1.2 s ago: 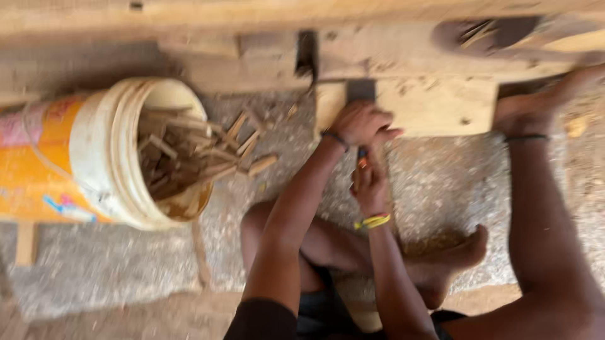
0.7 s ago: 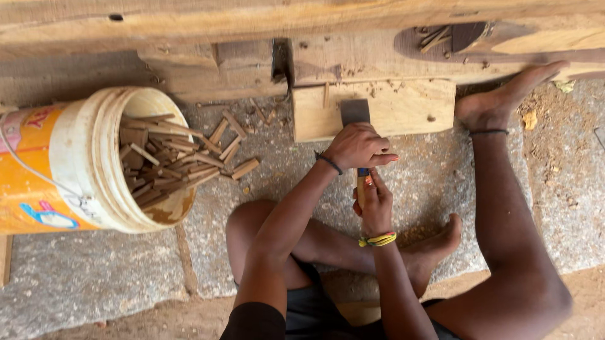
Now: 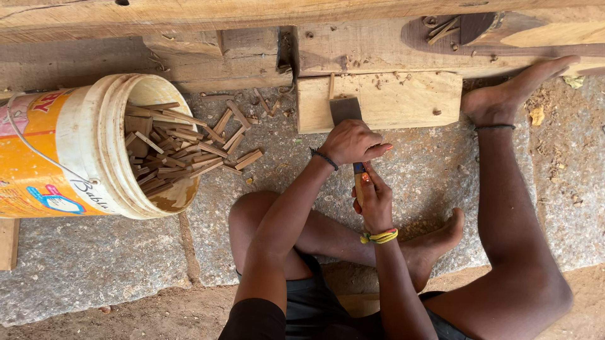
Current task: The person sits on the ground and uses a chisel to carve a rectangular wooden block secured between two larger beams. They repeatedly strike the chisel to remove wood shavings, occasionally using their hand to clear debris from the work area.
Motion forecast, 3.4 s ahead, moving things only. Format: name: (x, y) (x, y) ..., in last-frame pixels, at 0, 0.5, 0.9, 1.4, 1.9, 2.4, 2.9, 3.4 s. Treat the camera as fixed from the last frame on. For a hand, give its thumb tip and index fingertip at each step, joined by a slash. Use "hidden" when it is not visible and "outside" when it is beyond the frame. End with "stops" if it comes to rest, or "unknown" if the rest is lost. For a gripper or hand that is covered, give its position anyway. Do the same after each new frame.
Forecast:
wide-bladed chisel with wooden handle: (356, 154) (356, 152) (350, 154) (349, 136) (350, 135) (361, 159) stops
left hand: (389, 149)/(369, 150) (389, 144)/(364, 146) (384, 151)/(361, 150) (384, 139)/(360, 135) (384, 130)/(367, 124) (395, 152)/(376, 151) (393, 148)/(375, 151) (391, 144)/(370, 148)
right hand: (366, 177)/(363, 162) (368, 174)/(364, 161) (355, 177)/(356, 161) (353, 161)/(353, 147) (355, 155)/(355, 139) (371, 181)/(367, 164) stops

